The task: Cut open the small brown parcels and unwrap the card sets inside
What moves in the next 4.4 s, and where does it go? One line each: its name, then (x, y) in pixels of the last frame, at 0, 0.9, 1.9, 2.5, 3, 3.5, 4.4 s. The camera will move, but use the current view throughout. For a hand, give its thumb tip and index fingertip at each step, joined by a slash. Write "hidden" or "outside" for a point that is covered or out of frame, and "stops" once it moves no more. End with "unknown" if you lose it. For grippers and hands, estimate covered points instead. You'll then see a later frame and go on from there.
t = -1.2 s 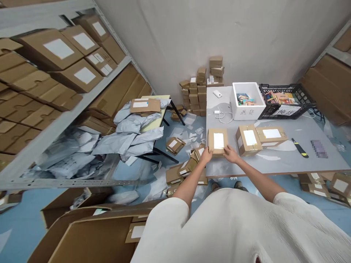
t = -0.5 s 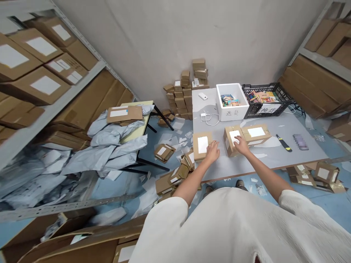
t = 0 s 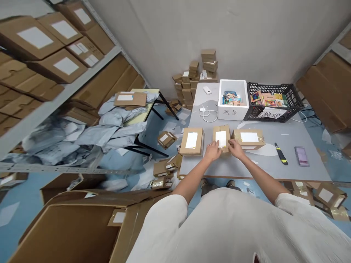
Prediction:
thick brown parcel with white label: (221, 140) (211, 141) stops
long taped brown parcel: (248, 139) (248, 139) (247, 138) (247, 134) (237, 136) (231, 137) (244, 138)
left hand: (221, 149)/(219, 141) (203, 149)/(202, 143) (235, 145)/(235, 136) (231, 137)/(230, 128) (234, 144)/(231, 135) (222, 146)/(221, 140) (238, 144)/(234, 135)
right hand: (229, 146)/(226, 141) (208, 151)/(206, 148) (256, 141)/(257, 136) (255, 143)/(258, 135) (246, 145)/(247, 138) (239, 147)/(237, 138) (252, 146)/(249, 140)

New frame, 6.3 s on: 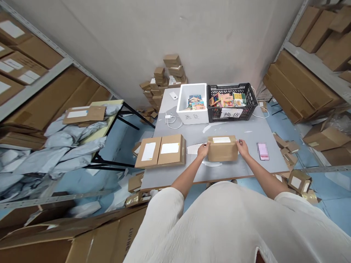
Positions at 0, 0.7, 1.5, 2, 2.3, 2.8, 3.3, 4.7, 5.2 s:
long taped brown parcel: (223, 148) (223, 154) (222, 152) (221, 150) (221, 145) (222, 147) (223, 148) (223, 140) (221, 140)
right hand: (236, 141)/(238, 140) (236, 154)/(235, 146) (234, 153)/(237, 145) (232, 147)/(236, 137) (234, 143)/(237, 141) (234, 146)/(235, 146) (235, 146)/(234, 147) (232, 145)/(230, 138) (233, 141)/(231, 135)

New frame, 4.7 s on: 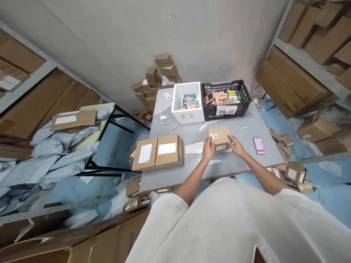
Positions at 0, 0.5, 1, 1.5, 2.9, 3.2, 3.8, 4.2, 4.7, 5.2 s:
long taped brown parcel: (219, 137) (217, 137) (205, 140) (219, 144) stops
black and yellow utility knife: (238, 140) (238, 140) (238, 140) (238, 140) (243, 140) (244, 140) (228, 132) (206, 143) (201, 144) (205, 144)
left hand: (212, 142)/(212, 136) (220, 142)/(219, 135) (198, 141)/(194, 136) (207, 147)/(204, 143) (213, 151)/(212, 148) (213, 151)/(212, 148) (213, 152)/(214, 147) (211, 154)/(213, 147) stops
right hand: (228, 142)/(226, 135) (229, 137)/(227, 132) (218, 142)/(216, 141) (232, 146)/(230, 143) (240, 152)/(239, 148) (241, 152)/(242, 148) (232, 137)/(231, 135) (219, 143)/(217, 142) stops

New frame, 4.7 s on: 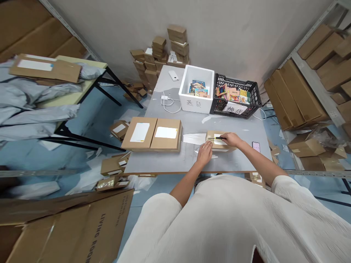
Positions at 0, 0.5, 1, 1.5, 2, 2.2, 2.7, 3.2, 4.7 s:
black and yellow utility knife: (219, 137) (225, 138) (242, 139) (269, 140) (283, 142) (283, 139) (277, 137) (291, 144) (267, 147)
left hand: (211, 149)/(215, 143) (211, 149)/(215, 143) (212, 148)/(215, 142) (212, 148)/(214, 142) (226, 148)/(227, 140) (225, 148)/(227, 141) (225, 150)/(226, 142) (225, 150)/(227, 142) (223, 141)/(227, 133)
right hand: (223, 140)/(221, 139) (223, 139)/(221, 139) (233, 140)/(231, 141) (252, 144)/(249, 143) (245, 148)/(242, 149) (244, 146)/(241, 145) (241, 141)/(239, 142) (245, 150)/(241, 151) (243, 150)/(240, 146)

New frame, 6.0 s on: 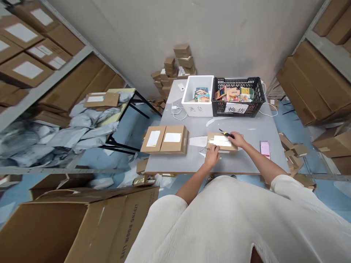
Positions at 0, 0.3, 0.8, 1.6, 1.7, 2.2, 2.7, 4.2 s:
black and yellow utility knife: (228, 134) (233, 138) (242, 142) (243, 143) (243, 142) (243, 147) (243, 148) (246, 144)
left hand: (217, 153)/(220, 148) (220, 148)/(221, 141) (232, 146)/(227, 135) (224, 151)/(228, 142) (223, 151)/(228, 143) (223, 151)/(228, 143) (223, 151)/(228, 143) (223, 143)/(224, 136)
right hand: (228, 137)/(229, 136) (232, 141)/(233, 140) (240, 143)/(241, 145) (245, 145)/(244, 144) (245, 143)/(243, 142) (243, 148)/(244, 150) (241, 150)/(243, 152) (248, 148)/(248, 143)

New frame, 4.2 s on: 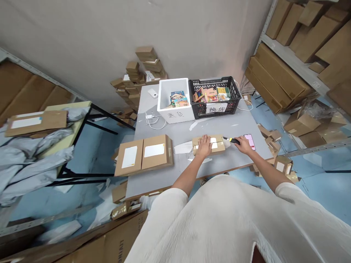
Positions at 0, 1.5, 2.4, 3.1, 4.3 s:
long taped brown parcel: (208, 145) (215, 149) (212, 138) stops
black and yellow utility knife: (232, 140) (233, 142) (210, 136) (211, 135) (238, 133)
left hand: (211, 144)/(210, 137) (203, 151)/(196, 146) (204, 152)/(205, 140) stops
right hand: (235, 143)/(234, 139) (230, 139)/(231, 139) (212, 136)/(211, 137) (211, 136)/(211, 137) (237, 134)/(239, 135)

